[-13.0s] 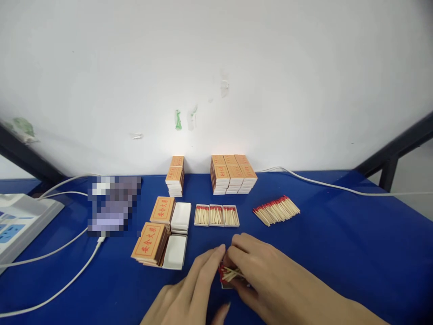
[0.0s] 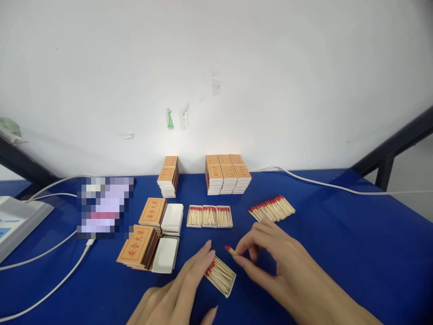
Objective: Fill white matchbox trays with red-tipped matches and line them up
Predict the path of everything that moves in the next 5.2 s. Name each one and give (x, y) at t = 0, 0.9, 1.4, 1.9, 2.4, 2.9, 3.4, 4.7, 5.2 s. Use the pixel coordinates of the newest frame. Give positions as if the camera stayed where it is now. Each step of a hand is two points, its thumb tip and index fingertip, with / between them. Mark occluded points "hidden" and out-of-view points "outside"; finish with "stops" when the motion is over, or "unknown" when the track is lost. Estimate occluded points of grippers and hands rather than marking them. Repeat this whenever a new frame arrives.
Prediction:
white matchbox tray: hidden (223, 283) (225, 283) (223, 281) (225, 277) (224, 276) (224, 273) (238, 247) (241, 219)
right hand: (239, 249)/(241, 259) (238, 284)/(233, 293) (236, 273)/(229, 282) (229, 293)/(216, 260) (235, 298)/(218, 265) (235, 300)/(219, 265) (232, 293)/(222, 264) (242, 261)/(234, 234) (238, 229)/(234, 211)

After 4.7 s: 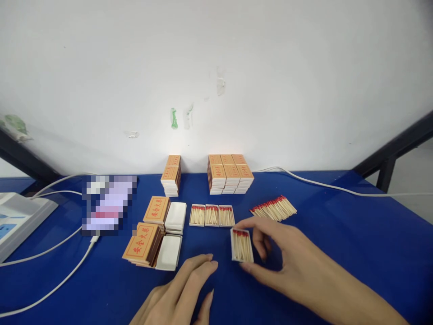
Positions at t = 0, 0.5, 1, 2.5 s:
white matchbox tray: (242, 246) (244, 219) (241, 217) (240, 215)
right hand: (245, 260)/(237, 233) (241, 228)/(237, 211) (239, 227)/(234, 209) (237, 224)/(232, 206)

